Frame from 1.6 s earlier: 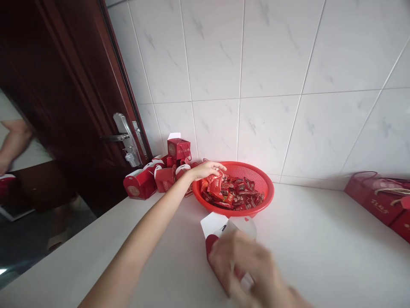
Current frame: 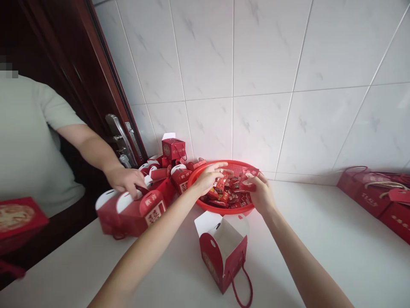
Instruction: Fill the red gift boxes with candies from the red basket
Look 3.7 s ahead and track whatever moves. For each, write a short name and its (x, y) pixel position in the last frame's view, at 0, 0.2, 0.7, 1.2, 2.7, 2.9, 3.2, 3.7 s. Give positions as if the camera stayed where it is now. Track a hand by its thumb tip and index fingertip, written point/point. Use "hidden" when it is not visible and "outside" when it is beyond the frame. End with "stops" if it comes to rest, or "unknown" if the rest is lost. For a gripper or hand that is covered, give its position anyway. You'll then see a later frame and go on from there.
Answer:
left hand: (224, 177)/(230, 164) (232, 166)/(234, 154) (235, 164)/(240, 158) (223, 189)/(220, 186) unknown
right hand: (245, 179)/(250, 178) (243, 179)/(244, 176) (243, 173)/(242, 173) (240, 175)/(241, 179) (247, 170)/(250, 175) stops

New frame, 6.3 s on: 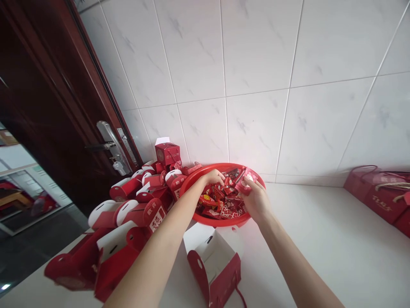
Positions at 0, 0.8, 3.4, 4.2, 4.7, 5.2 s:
bunch of red and pink candy packets: (246, 180) (247, 181) (260, 182) stops
left hand: (229, 174)/(229, 174) (219, 189)/(225, 184) (227, 179)/(226, 174) (226, 209)/(231, 201) (234, 200)/(239, 190) (229, 196)/(234, 191)
right hand: (242, 175)/(246, 181) (243, 175)/(245, 179) (256, 176)/(260, 179) stops

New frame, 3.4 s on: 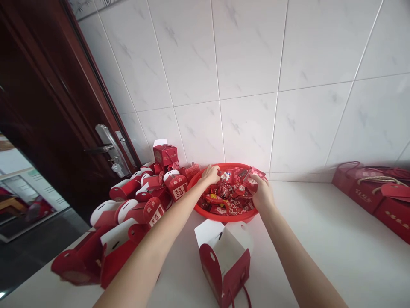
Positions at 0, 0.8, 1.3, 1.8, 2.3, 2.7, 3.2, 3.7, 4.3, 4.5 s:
small wrapped candies: hidden hidden hidden hidden hidden hidden hidden (228, 179) (223, 175) (224, 168)
left hand: (223, 178)/(222, 173) (223, 206)/(228, 199) (230, 198)/(235, 189) (225, 194)/(230, 189) (231, 214)/(230, 205) (239, 208)/(238, 203) (243, 202)/(247, 195) (226, 186)/(231, 181) (227, 171)/(230, 169) (227, 162)/(227, 160)

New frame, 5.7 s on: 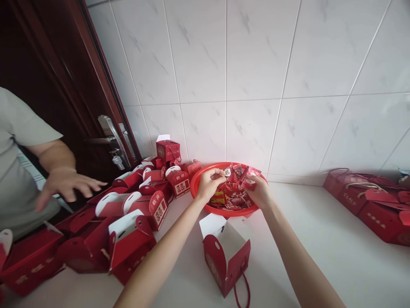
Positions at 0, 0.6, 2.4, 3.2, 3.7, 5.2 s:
red gift box with cord handles: (227, 256) (227, 256) (227, 271) (229, 271) (228, 267) (226, 271)
bunch of red and pink candy packets: (251, 179) (253, 194) (225, 263) (230, 247) (232, 243) (224, 274)
small wrapped candies: (225, 174) (219, 193) hidden (222, 279) (222, 279) hidden
left hand: (226, 179)/(224, 176) (231, 204)/(229, 195) (204, 265)/(223, 242) (205, 264)/(217, 243) (205, 261)/(221, 236) (203, 266)/(216, 248)
right hand: (245, 175)/(249, 176) (243, 188)/(248, 184) (238, 256)/(221, 264) (223, 240)/(214, 247) (225, 234)/(226, 241) (232, 272)/(232, 285)

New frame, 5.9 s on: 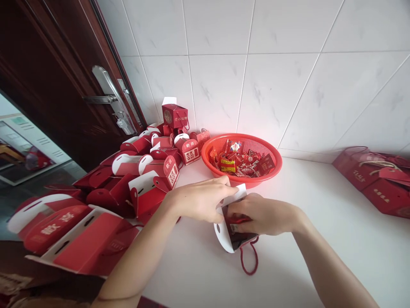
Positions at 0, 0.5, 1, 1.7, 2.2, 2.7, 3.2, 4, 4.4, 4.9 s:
red gift box with cord handles: (238, 225) (243, 228) (241, 223) (240, 225) (244, 219) (243, 217) stops
left hand: (220, 220)/(231, 207) (222, 222)/(243, 203) unknown
right hand: (242, 223)/(233, 225) (268, 217)/(250, 206) (262, 227)/(265, 232) (254, 214)/(258, 198) (262, 202)/(260, 202) (263, 205)/(258, 210) (265, 206)/(273, 205) (259, 211)/(263, 211) (259, 209)/(264, 206) (267, 198)/(264, 193)

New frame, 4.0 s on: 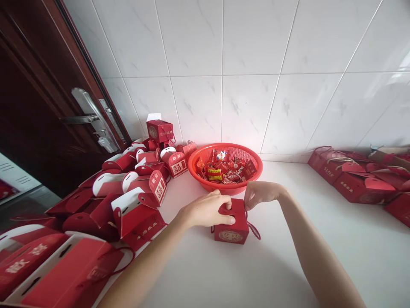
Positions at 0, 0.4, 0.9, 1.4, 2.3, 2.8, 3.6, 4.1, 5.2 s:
red gift box with cord handles: (231, 222) (231, 221) (232, 220) (231, 224) (240, 209) (247, 209) (255, 219) stops
left hand: (234, 222)/(228, 212) (234, 220)/(227, 210) (235, 220)/(227, 209) (234, 197)/(230, 192) (241, 192)/(240, 174) (248, 203)/(242, 191) (257, 219)/(256, 206) (257, 221)/(257, 209) (259, 221)/(254, 195)
right hand: (244, 215)/(249, 215) (245, 213)/(249, 210) (248, 201)/(247, 197) (241, 196)/(242, 193) (238, 179)/(238, 168) (243, 177)/(242, 168) (249, 201)/(243, 197) (247, 202)/(241, 196) (252, 195)/(247, 186)

